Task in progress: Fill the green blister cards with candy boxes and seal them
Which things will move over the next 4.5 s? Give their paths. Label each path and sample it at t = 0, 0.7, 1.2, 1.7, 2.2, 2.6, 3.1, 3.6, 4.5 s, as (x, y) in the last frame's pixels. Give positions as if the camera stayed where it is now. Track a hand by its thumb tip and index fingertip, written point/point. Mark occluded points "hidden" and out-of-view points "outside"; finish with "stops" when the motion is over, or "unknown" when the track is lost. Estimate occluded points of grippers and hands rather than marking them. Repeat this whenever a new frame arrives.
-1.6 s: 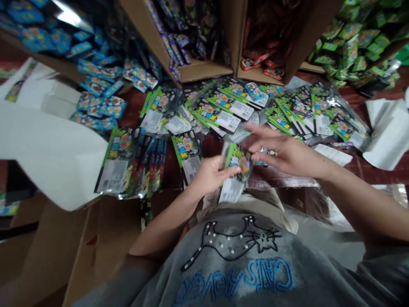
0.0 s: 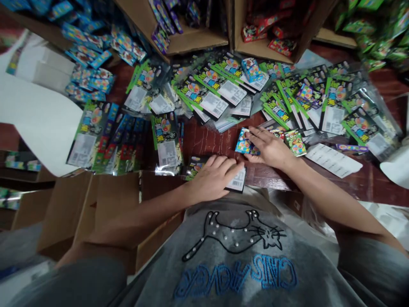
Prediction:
green blister card: (214, 173) (211, 171) (216, 168) (222, 167) (231, 171) (231, 171) (230, 167) (233, 163) (244, 154)
blue candy box: (243, 142) (237, 166) hidden hidden hidden hidden hidden hidden hidden
purple candy box: (254, 149) (246, 165) (245, 164) (246, 166) hidden hidden hidden hidden hidden
red candy box: (278, 134) (278, 134) (278, 134) (278, 134) (273, 139) (264, 150) (262, 174) (261, 164) hidden
green candy box: (295, 142) (295, 142) (295, 142) (295, 142) (296, 147) (277, 152) (277, 176) (273, 166) (265, 150)
left hand: (231, 189)/(242, 165) (232, 183)/(223, 152) (234, 182)/(227, 151) (235, 180)/(234, 150) (264, 156)/(281, 123) (263, 161)/(273, 125) (235, 183)/(244, 157) (239, 177)/(245, 151) (248, 167)/(241, 133)
right hand: (245, 154)/(245, 134) (243, 178)/(232, 153) (246, 174)/(239, 151) (248, 178)/(239, 153) (291, 157)/(287, 125) (267, 162)/(270, 130) (267, 188)/(260, 159) (256, 179)/(252, 144) (269, 154)/(268, 138)

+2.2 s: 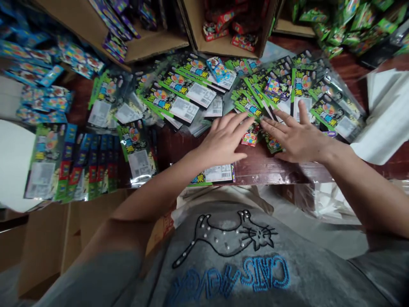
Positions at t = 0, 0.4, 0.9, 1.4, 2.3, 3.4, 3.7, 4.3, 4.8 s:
green blister card: (211, 174) (211, 174) (210, 172) (213, 167) (220, 158) (242, 160) (239, 155) (233, 165) (217, 165)
red candy box: (250, 136) (244, 149) (245, 173) (242, 163) hidden hidden hidden hidden hidden
green candy box: (272, 142) (256, 148) (258, 172) (252, 164) (242, 149) (245, 125) (249, 127) (251, 144) hidden
left hand: (243, 155)/(252, 121) (243, 160)/(247, 123) (218, 186)/(223, 159) (223, 180)/(224, 153) (228, 169)/(214, 136) (240, 156)/(230, 138) (240, 151)/(229, 132) (236, 160)/(227, 143) (216, 156)/(210, 143)
right hand: (268, 152)/(258, 122) (248, 161)/(245, 129) (249, 186)/(238, 159) (238, 179)/(227, 145) (244, 153)/(242, 137) (248, 133)/(247, 115) (254, 135)/(248, 124) (241, 140)/(238, 140) (230, 154)/(229, 136)

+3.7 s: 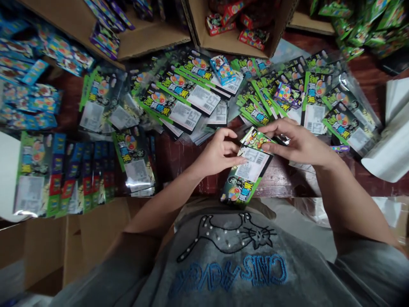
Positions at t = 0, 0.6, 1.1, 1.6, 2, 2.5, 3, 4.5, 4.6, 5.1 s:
green blister card: (245, 173) (238, 183) (221, 182) (223, 191) (231, 198) (258, 193) (274, 194) (218, 169) (217, 180) (211, 204)
green candy box: (257, 139) (258, 158) hidden hidden hidden hidden hidden hidden hidden hidden
white sticker sheet: (321, 166) (321, 166) (321, 166) (321, 166) (321, 166) (311, 163) (308, 162) (314, 169) stops
left hand: (246, 165)/(235, 143) (241, 174)/(232, 154) (220, 170)/(214, 154) (218, 164)/(216, 148) (232, 166)/(229, 165) (261, 171)/(258, 168) (291, 174)/(291, 176) (206, 197)/(199, 173) (210, 194)/(203, 175) (209, 180)/(214, 175)
right hand: (263, 150)/(256, 136) (249, 155)/(245, 154) (235, 169)/(235, 150) (239, 172)/(242, 154) (243, 169)/(246, 168) (309, 164)/(305, 157) (318, 157)/(312, 156) (239, 161)/(261, 131) (232, 166)/(254, 130) (233, 183)/(235, 151)

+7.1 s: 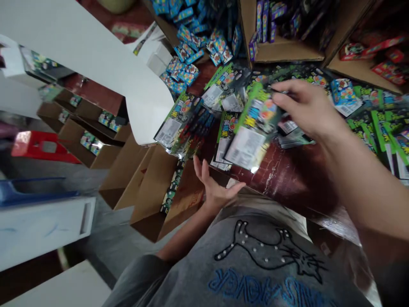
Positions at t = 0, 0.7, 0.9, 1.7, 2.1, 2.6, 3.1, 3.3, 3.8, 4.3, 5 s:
green blister card: (254, 128) (218, 136) stops
green blister card: hidden hidden (328, 117) (315, 177) (319, 179) (298, 168) (279, 164) (282, 168) (285, 164) (279, 170) (274, 168)
blue candy box: (343, 92) (343, 92) (343, 92) (343, 92) (343, 92) (343, 92) (343, 92) (353, 100) (358, 134) (346, 135) (314, 168)
purple candy box: outside outside outside outside outside outside hidden hidden hidden (370, 140) (331, 177)
left hand: (246, 180)/(204, 158) (232, 172)/(217, 160) (282, 165)/(281, 148) (310, 179)/(307, 178) (317, 178)/(305, 173) (291, 157)/(283, 163) (275, 157)/(269, 152) (276, 162)/(268, 139) (274, 179)/(298, 192) (279, 186)/(292, 159) (274, 182)/(278, 154)
right hand: (271, 97)/(266, 91) (307, 112)/(321, 93) (312, 135)/(318, 119) (326, 156)/(321, 147) (349, 173)/(337, 173) (310, 158)/(308, 162) (354, 117)/(387, 83) (345, 115)/(344, 83) (404, 124)/outside (374, 154)/(355, 116) (317, 184)/(322, 151)

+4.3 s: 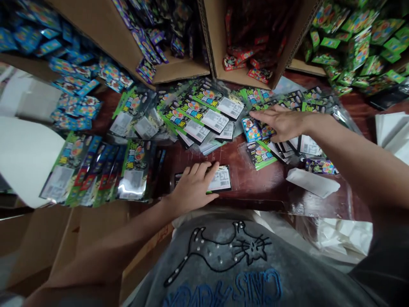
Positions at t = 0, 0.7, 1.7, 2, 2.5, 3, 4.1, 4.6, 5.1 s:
green blister card: (204, 179) (199, 180) (207, 177) (211, 178) (202, 170) (202, 170) (202, 170) (202, 170) (210, 179)
blue candy box: (251, 130) (231, 167) hidden hidden hidden hidden hidden hidden hidden
purple candy box: (265, 130) (241, 171) (234, 175) (234, 177) hidden hidden hidden hidden hidden
red candy box: hidden hidden hidden hidden hidden (249, 70) (256, 182) (251, 189) (246, 186)
green candy box: hidden hidden hidden hidden hidden (320, 91) (267, 188) (264, 195) (259, 194)
left hand: (214, 192)/(217, 164) (209, 190)/(201, 164) (216, 189)/(216, 163) (215, 188)/(220, 163) (239, 105)/(247, 82) (241, 76)/(248, 49) (250, 187)/(269, 167) (250, 200)/(262, 173) (210, 191)/(221, 165)
right hand: (271, 140)/(249, 115) (235, 180)/(229, 152) (236, 194)/(231, 165) (233, 190)/(232, 163) (311, 76)/(340, 37) (304, 96)/(313, 79) (255, 198)/(270, 175) (254, 207)/(261, 176) (247, 201)/(251, 176)

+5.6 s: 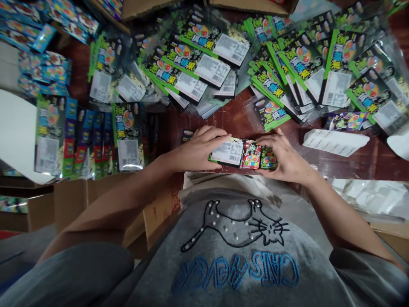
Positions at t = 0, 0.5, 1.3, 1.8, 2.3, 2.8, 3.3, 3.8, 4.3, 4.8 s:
green blister card: (216, 149) (219, 146) (225, 142) (248, 132) (255, 151) (261, 147) (257, 150) (265, 154) (285, 163) (281, 164)
green candy box: (268, 158) (264, 156) (261, 144) (273, 120) hidden hidden hidden hidden hidden hidden
white sticker sheet: (336, 142) (336, 142) (336, 142) (336, 142) (336, 142) (336, 142) (336, 142) (336, 142) (324, 141) (319, 149)
left hand: (220, 164)/(234, 138) (225, 160)/(234, 134) (230, 159)/(240, 131) (253, 157)/(249, 114) (255, 141)/(259, 116) (257, 136)/(246, 122) (248, 126)/(249, 124) (268, 126)/(263, 128) (294, 144)/(291, 141) (300, 141)/(298, 140)
right hand: (255, 173)/(253, 148) (252, 165)/(253, 143) (260, 159)/(260, 132) (264, 147)/(270, 109) (270, 134)/(269, 123) (272, 128)/(266, 121) (272, 135)/(271, 132) (283, 129)/(281, 132) (325, 136)/(323, 118) (325, 128)/(315, 131)

